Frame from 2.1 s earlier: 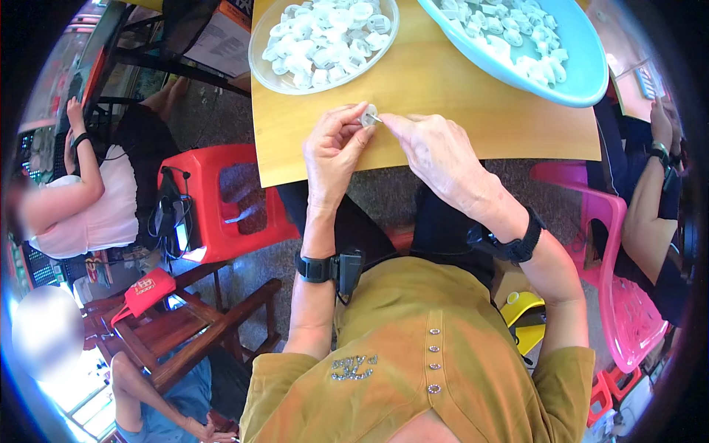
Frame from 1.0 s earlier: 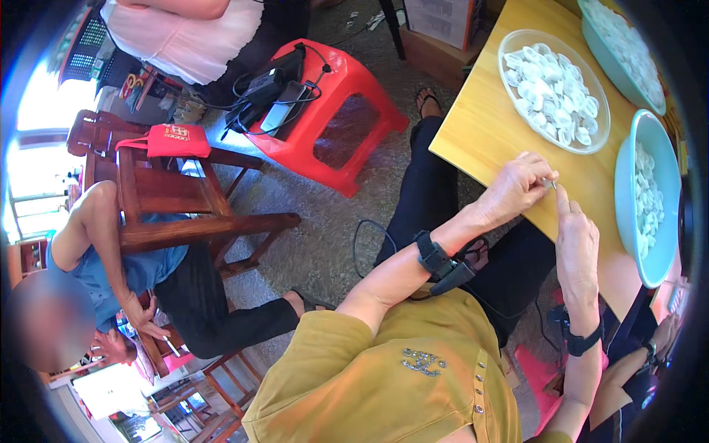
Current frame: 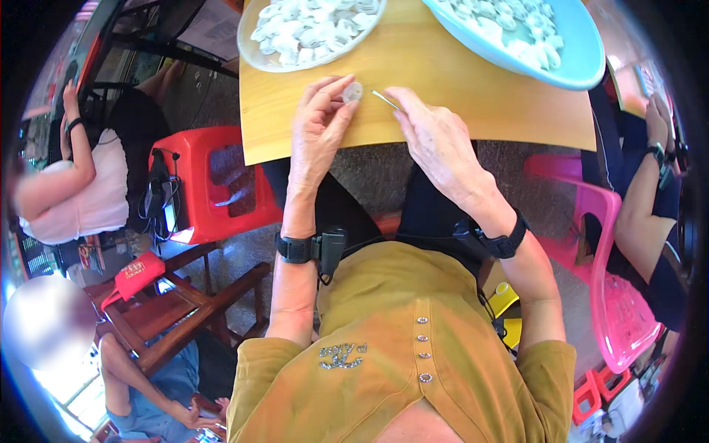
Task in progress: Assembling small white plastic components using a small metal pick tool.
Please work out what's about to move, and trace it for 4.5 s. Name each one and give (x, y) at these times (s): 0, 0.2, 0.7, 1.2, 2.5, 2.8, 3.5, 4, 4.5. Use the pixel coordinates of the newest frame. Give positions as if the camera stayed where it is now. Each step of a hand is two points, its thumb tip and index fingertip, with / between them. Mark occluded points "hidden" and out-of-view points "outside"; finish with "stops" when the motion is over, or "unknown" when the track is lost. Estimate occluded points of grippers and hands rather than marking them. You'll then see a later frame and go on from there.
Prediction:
small metal pick tool: (387, 101) (372, 99) (362, 95) (366, 98) (367, 101) (367, 100) (367, 96) stops
right hand: (408, 121)/(395, 97) (396, 116)/(385, 100) (386, 108)/(377, 102) (389, 115)/(379, 105) (401, 125)/(381, 99) (399, 129)/(379, 99) (402, 121)/(384, 93) (397, 113)/(386, 97) (402, 120)/(376, 88)

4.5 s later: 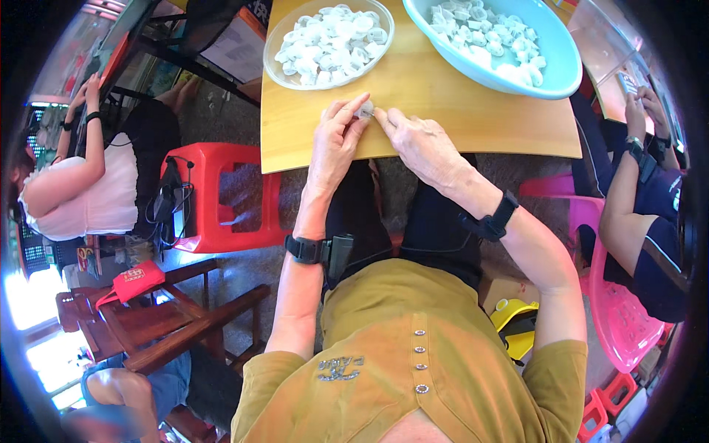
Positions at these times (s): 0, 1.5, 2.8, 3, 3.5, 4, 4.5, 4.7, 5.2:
left hand: (364, 121)/(366, 94) (364, 128)/(365, 99) (365, 128)/(356, 109) (366, 126)/(356, 111) (368, 127)/(358, 116) stops
right hand: (405, 138)/(382, 110) (400, 141)/(389, 123) (397, 137)/(387, 119) (392, 137)/(384, 128) (394, 135)/(391, 133) (398, 138)/(386, 119) (398, 142)/(383, 116) (399, 146)/(385, 120) (399, 141)/(389, 126)

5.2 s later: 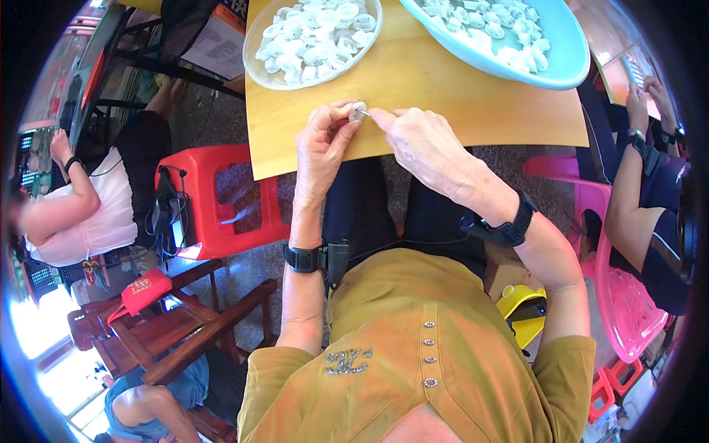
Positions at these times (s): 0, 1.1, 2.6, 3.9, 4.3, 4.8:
small metal pick tool: (366, 113) (365, 113) (364, 114) (373, 113) (423, 81) (427, 91)
small round white plastic component: (358, 112) (359, 112) (360, 113) (360, 112) (340, 108) (295, 90)
left hand: (356, 122)/(354, 112) (357, 125)/(354, 117) (359, 125)/(357, 116) (360, 124)/(356, 115) (343, 120)/(330, 106) (303, 97)/(283, 86)
right hand: (395, 135)/(384, 120) (398, 143)/(383, 118) (381, 139)/(380, 126) (402, 135)/(395, 125) (424, 100)/(413, 84) (431, 102)/(419, 88)

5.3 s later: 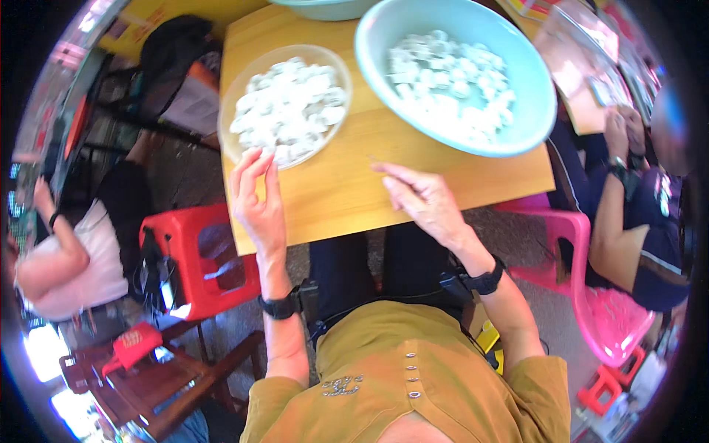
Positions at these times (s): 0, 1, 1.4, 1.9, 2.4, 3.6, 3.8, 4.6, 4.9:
small metal pick tool: (388, 172) (419, 91) (429, 66) (382, 129) (297, 255) hidden hidden hidden (367, 262)
small round white plastic component: hidden hidden hidden (408, 150) (310, 247) (202, 236) (207, 240) (217, 262) (267, 255)
left hand: (273, 165)/(270, 157) (291, 172)/(290, 158) (294, 166)/(293, 155) (286, 179)/(284, 158) (299, 254)/(291, 220) (209, 252)/(192, 228) (215, 254)/(195, 234) (222, 277)/(204, 254) (265, 267)/(252, 249)
right hand: (387, 185)/(376, 171) (449, 99)/(446, 97) (432, 93)/(442, 86) (413, 168)/(426, 149) (321, 271)/(325, 258) (578, 382)/(564, 368) (653, 215)/(641, 220) (379, 306)/(390, 306) (353, 281)/(367, 284)

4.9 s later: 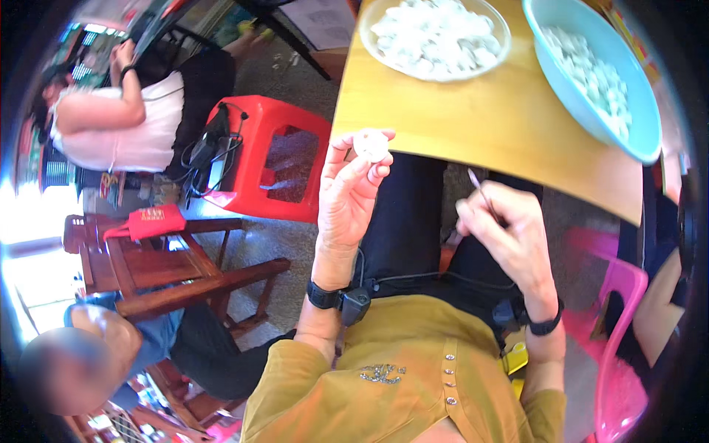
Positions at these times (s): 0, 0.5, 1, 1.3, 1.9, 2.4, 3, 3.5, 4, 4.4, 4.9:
small metal pick tool: (483, 195) (456, 148) (473, 143) (462, 146) (444, 148) (453, 140) (459, 142) (460, 140) (455, 138) (468, 137) (475, 142)
small round white plastic component: (370, 145) (419, 161) (428, 152) (416, 157) (408, 156) (415, 154) (418, 163) (421, 160) (379, 146) (327, 154) (308, 159)
left hand: (362, 157)/(355, 132) (407, 163)/(405, 141) (416, 159)/(416, 136) (406, 165)/(405, 141) (393, 158)/(392, 139) (405, 165)/(397, 140) (414, 180)/(406, 151) (414, 176)/(408, 145) (368, 163)/(363, 133) (323, 172)/(312, 143) (305, 175)/(294, 147)
right hand: (462, 209)/(470, 223) (431, 171)/(439, 166) (446, 162)/(447, 150) (436, 168)/(436, 157) (426, 164)/(428, 163) (436, 152)/(422, 147) (430, 159)/(426, 156) (433, 158)/(435, 161) (441, 151)/(426, 146) (474, 152)/(454, 143) (476, 158)/(462, 145)

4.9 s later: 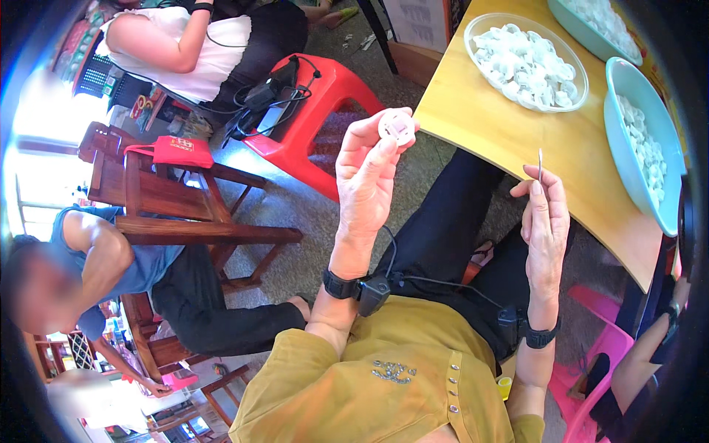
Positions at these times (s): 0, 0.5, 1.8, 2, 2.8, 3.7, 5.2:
small metal pick tool: (541, 168) (537, 178) (527, 144) (535, 135) (520, 127) (551, 132) (600, 218)
small round white plastic component: (397, 127) (412, 135) (501, 130) (505, 122) (510, 118) (495, 118) (337, 204)
left hand: (389, 141)/(387, 111) (402, 137)/(406, 113) (501, 140)/(498, 114) (502, 131)/(501, 111) (508, 130)/(506, 107) (494, 131)/(492, 110) (322, 214)/(342, 177)
right hand: (539, 183)/(528, 168) (530, 194)/(521, 180) (538, 163)/(534, 153) (538, 158)/(535, 150) (528, 153)/(525, 134) (553, 151)/(543, 136) (600, 221)/(591, 205)

